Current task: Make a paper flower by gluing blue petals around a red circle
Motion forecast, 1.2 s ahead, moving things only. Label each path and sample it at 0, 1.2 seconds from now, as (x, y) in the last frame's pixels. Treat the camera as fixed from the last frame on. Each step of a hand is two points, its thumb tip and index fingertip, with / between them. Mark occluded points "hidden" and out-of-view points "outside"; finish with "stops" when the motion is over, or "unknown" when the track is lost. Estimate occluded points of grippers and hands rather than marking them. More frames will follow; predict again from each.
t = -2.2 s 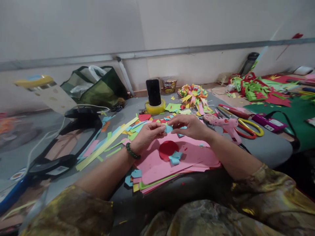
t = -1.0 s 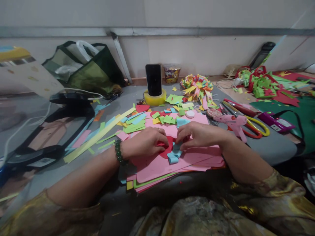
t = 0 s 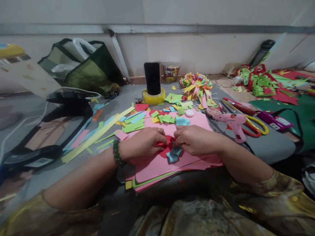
left hand: (164, 147)/(165, 152) (165, 154)/(164, 154)

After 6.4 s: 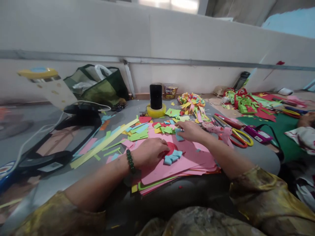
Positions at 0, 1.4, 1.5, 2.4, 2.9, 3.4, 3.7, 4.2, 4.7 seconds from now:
blue paper petal: (179, 134) hidden hidden (169, 137) (175, 148) (175, 151) (176, 153) stops
left hand: (164, 153)/(166, 156) (165, 140)/(167, 135) (164, 141)/(167, 136) (172, 137)/(167, 139) (166, 150)/(170, 145) (167, 150)/(173, 150) (166, 150)/(171, 151) (165, 150)/(169, 150) (165, 149)/(168, 151)
right hand: (180, 131)/(175, 126) (169, 148)/(169, 145) (167, 155)/(164, 149) (170, 139)/(167, 134) (176, 149)/(176, 147) (175, 152)/(174, 150) (180, 148)/(174, 152) stops

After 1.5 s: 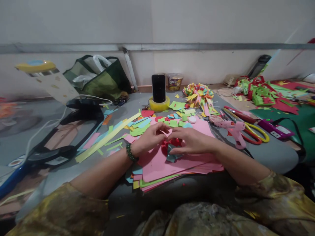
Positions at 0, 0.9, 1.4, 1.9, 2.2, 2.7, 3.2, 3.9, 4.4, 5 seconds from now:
blue paper petal: hidden (172, 133) (178, 144) (179, 147) (180, 149) (180, 149) (179, 149) (180, 149) (180, 147) (179, 146)
left hand: (167, 137)/(170, 131) (175, 134)/(170, 135) (169, 147)/(174, 141) (170, 146)/(177, 146) (169, 146)/(175, 147) (168, 146)/(172, 146) (168, 145)/(171, 147) (169, 145)/(171, 148) (169, 144)/(173, 144) (172, 143)/(169, 145)
right hand: (170, 152)/(167, 145) (172, 136)/(170, 130) (180, 145)/(180, 143) (179, 148)/(178, 146) (184, 144)/(177, 148) (182, 144)/(177, 150) (182, 142)/(177, 148) (180, 142)/(178, 148) (179, 139)/(178, 137) (178, 138)/(179, 135)

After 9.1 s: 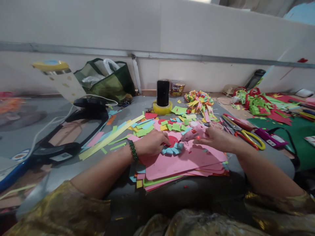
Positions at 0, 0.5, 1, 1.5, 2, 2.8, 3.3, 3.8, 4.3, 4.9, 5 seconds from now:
pink hot glue gun: (195, 134) (196, 134) (236, 121) (231, 129) (231, 130) stops
blue paper petal: hidden hidden (190, 131) (190, 131) (190, 131) (190, 113) (175, 126) (181, 133) (178, 141) stops
left hand: (165, 147)/(169, 151) (165, 146)/(169, 152) (163, 145)/(169, 152) (164, 145)/(169, 152) (162, 145)/(169, 151) (164, 144)/(168, 150) (173, 132)/(172, 134) (152, 117)/(151, 114) (167, 142)/(172, 146) (164, 142)/(172, 146) (163, 142)/(170, 147)
right hand: (189, 142)/(209, 144) (189, 140)/(209, 141) (223, 125)/(225, 131) (219, 131)/(232, 142) (213, 134)/(212, 133) (194, 112)/(192, 111) (178, 126)/(177, 124) (182, 132)/(181, 129) (179, 139)/(176, 139) (180, 138)/(174, 140) (180, 139)/(173, 142)

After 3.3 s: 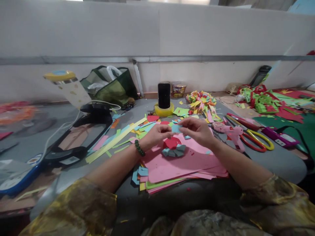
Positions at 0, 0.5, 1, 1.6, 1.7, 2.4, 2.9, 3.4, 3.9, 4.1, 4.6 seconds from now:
blue paper petal: (176, 128) (183, 135) (180, 143) (180, 144) (180, 145) (180, 147) (180, 144) (180, 147) (180, 143) stops
left hand: (175, 134)/(173, 136) (154, 119)/(153, 116) (169, 144)/(175, 148) (166, 144)/(174, 148) (166, 144)/(173, 149) (166, 145)/(174, 149) (165, 145)/(174, 150) (166, 145)/(173, 149) (165, 146)/(173, 151) (165, 143)/(172, 149) (169, 144)/(165, 142)
right hand: (179, 128)/(178, 126) (183, 133)/(182, 131) (181, 140)/(179, 141) (182, 139)/(176, 142) (182, 140)/(175, 144) (180, 143)/(178, 146) (183, 137)/(178, 142) (179, 144)/(177, 147) (185, 136)/(179, 141) (181, 132)/(184, 135) (184, 123)/(188, 125)

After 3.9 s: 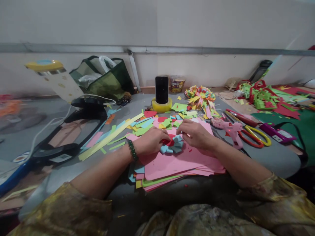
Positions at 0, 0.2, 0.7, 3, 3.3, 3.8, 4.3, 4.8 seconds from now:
pink hot glue gun: (231, 128) (231, 128) (231, 128) (197, 141) (195, 135) (195, 133) (196, 135) (194, 133)
left hand: (162, 142)/(170, 148) (163, 139)/(169, 145) (167, 140)/(163, 138) (163, 143)/(169, 149) stops
right hand: (183, 132)/(177, 137) (179, 128)/(182, 131) (183, 118)/(187, 120) (191, 148)/(202, 151) (189, 144)/(207, 147) (189, 142)/(209, 144) (191, 143)/(210, 146) (189, 140)/(208, 143)

